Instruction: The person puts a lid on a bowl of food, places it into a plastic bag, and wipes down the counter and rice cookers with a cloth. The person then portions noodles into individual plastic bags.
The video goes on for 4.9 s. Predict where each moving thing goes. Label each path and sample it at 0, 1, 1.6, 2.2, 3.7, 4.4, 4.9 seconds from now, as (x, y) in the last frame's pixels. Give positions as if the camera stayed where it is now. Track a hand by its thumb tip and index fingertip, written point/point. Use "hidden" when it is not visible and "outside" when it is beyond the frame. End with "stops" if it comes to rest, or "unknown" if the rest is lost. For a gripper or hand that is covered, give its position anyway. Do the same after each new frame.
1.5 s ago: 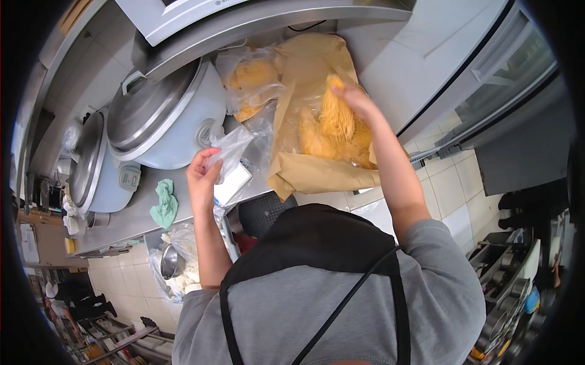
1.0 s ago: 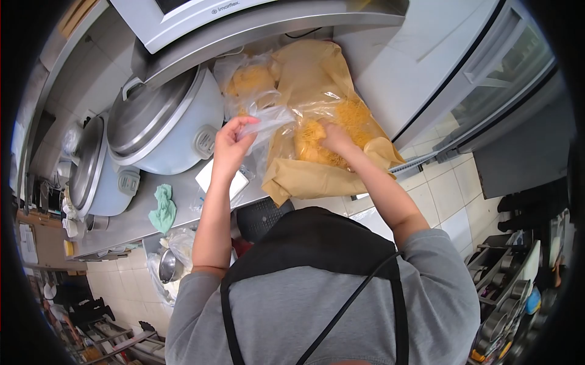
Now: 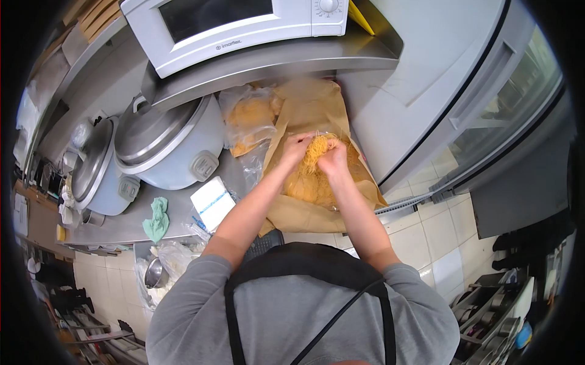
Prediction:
clear plastic bag: (306, 146) (295, 163) (289, 159) (292, 160) (287, 164) stops
bundle of yellow noodles: (316, 151) (297, 165) (288, 173) (293, 176) (288, 175) stops
left hand: (311, 137)/(315, 134) (286, 141)/(290, 134) (283, 152)/(285, 127) (288, 163)/(291, 134) (278, 159)/(281, 141) (278, 153)/(280, 138) (274, 148)/(279, 129)
right hand: (326, 140)/(320, 132) (311, 147)/(308, 137) (311, 93)/(305, 88) (299, 154)/(292, 151) (305, 147)/(312, 146) (334, 23)/(329, 29) (305, 155)/(305, 148)

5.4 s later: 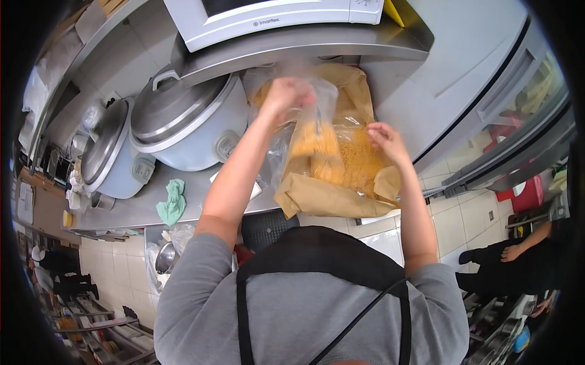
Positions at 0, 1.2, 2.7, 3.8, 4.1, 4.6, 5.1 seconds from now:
clear plastic bag: (314, 124) (278, 93) stops
bundle of yellow noodles: (315, 142) (278, 95) stops
clear plastic bag: hidden hidden (204, 208) (219, 185) (220, 172) (164, 195) (185, 184)
left hand: (308, 87)/(309, 87) (173, 204)/(170, 201) (192, 205)/(195, 206) (211, 191)/(207, 196) (206, 185)/(203, 179) (150, 203)/(150, 197) (170, 188)/(170, 183)
right hand: (370, 131)/(369, 129) (319, 131)/(320, 138) (223, 182)/(218, 181) (231, 179)/(232, 176) (243, 156)/(240, 149) (356, 159)/(359, 150) (359, 154)/(357, 142)

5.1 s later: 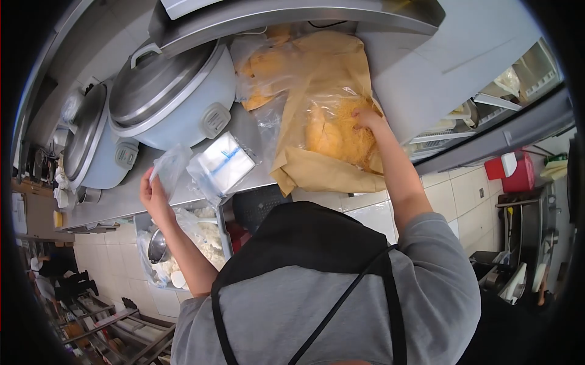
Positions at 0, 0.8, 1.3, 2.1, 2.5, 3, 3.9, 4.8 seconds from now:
clear plastic bag: (171, 168) (182, 162) (192, 159) (199, 161) (204, 161) (208, 159) (340, 91) (333, 105)
bundle of yellow noodles: (358, 119) (356, 64) (368, 66) (333, 115) (352, 90) (358, 67) (351, 127) (336, 117)
left hand: (154, 174)/(154, 168) (164, 169)/(164, 163) (175, 164)/(176, 157) (182, 161)/(183, 155) (187, 162)/(188, 154) (193, 161)/(194, 153) (331, 82)/(335, 77) (329, 80)/(335, 77)
right hand: (357, 126)/(355, 113) (380, 37)/(369, 24) outside (327, 120)/(323, 106) (372, 67)/(358, 59) (379, 39)/(365, 26) (356, 127)/(349, 109) (330, 99)/(323, 98)

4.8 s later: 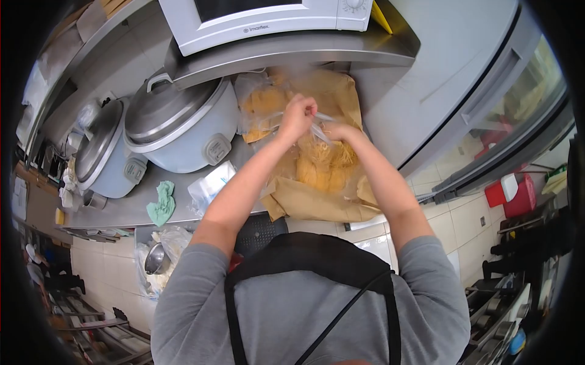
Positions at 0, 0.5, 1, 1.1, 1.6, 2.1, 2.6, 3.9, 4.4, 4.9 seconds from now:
clear plastic bag: (317, 139) (316, 142) (324, 143) (324, 145) (305, 143) (305, 145) (305, 141) (306, 138) (286, 138) (292, 92)
bundle of yellow noodles: (319, 149) (314, 151) (324, 154) (323, 157) (304, 154) (304, 155) (304, 157) (302, 153) (283, 153) (296, 96)
left hand: (312, 116)/(317, 113) (300, 130)/(304, 124) (307, 138)/(316, 118) (309, 139)/(316, 119) (300, 135)/(301, 116) (299, 138)/(300, 118) (297, 156)/(302, 118) (296, 144)/(298, 115) (277, 112)/(274, 112) (267, 66)/(268, 65)
right hand: (315, 133)/(309, 132) (325, 139)/(328, 132) (325, 97)/(323, 95) (327, 81)/(325, 79) (360, 115)/(361, 109) (332, 84)/(330, 90) outside (376, 7)/(361, 13) (369, 85)/(368, 80) (347, 153)/(348, 148)

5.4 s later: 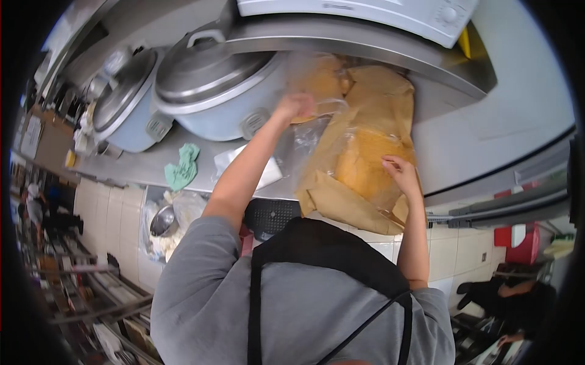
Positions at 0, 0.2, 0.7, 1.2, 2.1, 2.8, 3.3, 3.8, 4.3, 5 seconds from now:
clear plastic bag: hidden hidden (224, 178) (222, 171) (328, 165) (266, 165) (285, 161) (320, 150) (373, 125) (367, 143)
bundle of yellow noodles: hidden hidden hidden hidden (354, 177) (363, 177) (399, 150) (377, 152) (368, 161) (362, 160)
left hand: (303, 102)/(308, 101) (245, 146)/(244, 147) (203, 158)/(201, 152) (217, 155)/(216, 154) (320, 181)/(316, 168) (255, 173)/(253, 161) (269, 168)/(268, 157) (308, 156)/(307, 139) (363, 137)/(365, 138) (356, 131)/(360, 129)
right hand: (385, 164)/(385, 159) (379, 163)/(379, 157) (320, 154)/(320, 148) (302, 158)/(301, 151) (345, 148)/(348, 146) (365, 173)/(376, 158) (410, 149)/(401, 141) (405, 145)/(383, 135) (373, 144)/(363, 141) (360, 141)/(357, 140)

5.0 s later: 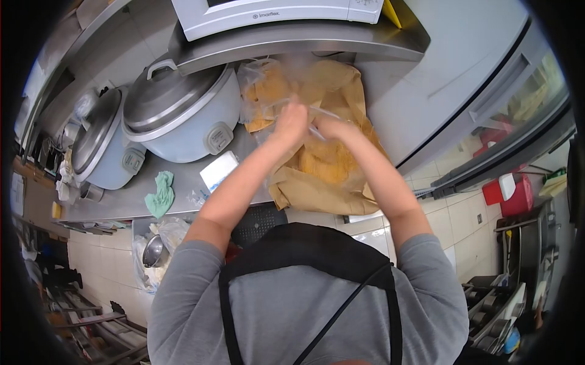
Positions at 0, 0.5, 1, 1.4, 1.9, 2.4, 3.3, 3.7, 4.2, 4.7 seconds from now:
clear plastic bag: (319, 128) (316, 143) (314, 145) (314, 143) (323, 142) (318, 154) (320, 130) (306, 134) (301, 138) (273, 129)
bundle of yellow noodles: (318, 144) (317, 148) (315, 151) (313, 152) (322, 151) (316, 160) (325, 143) (308, 143) (304, 147) (274, 153)
left hand: (305, 119)/(309, 117) (307, 127)/(309, 113) (301, 128)/(300, 121) (306, 125)/(305, 113) (321, 126)/(319, 118) (315, 142)/(308, 136) (293, 116)/(290, 108) (295, 118)/(294, 117) (284, 125)/(279, 124) (273, 84)/(268, 86)
right hand: (312, 128)/(310, 129) (321, 113)/(316, 110) (370, 80)/(365, 75) (326, 145)/(331, 135) (321, 110)/(328, 114) (370, 74)/(369, 83) (334, 109)/(335, 103) (330, 96)/(328, 92) (320, 123)/(318, 117) (344, 136)/(342, 136)

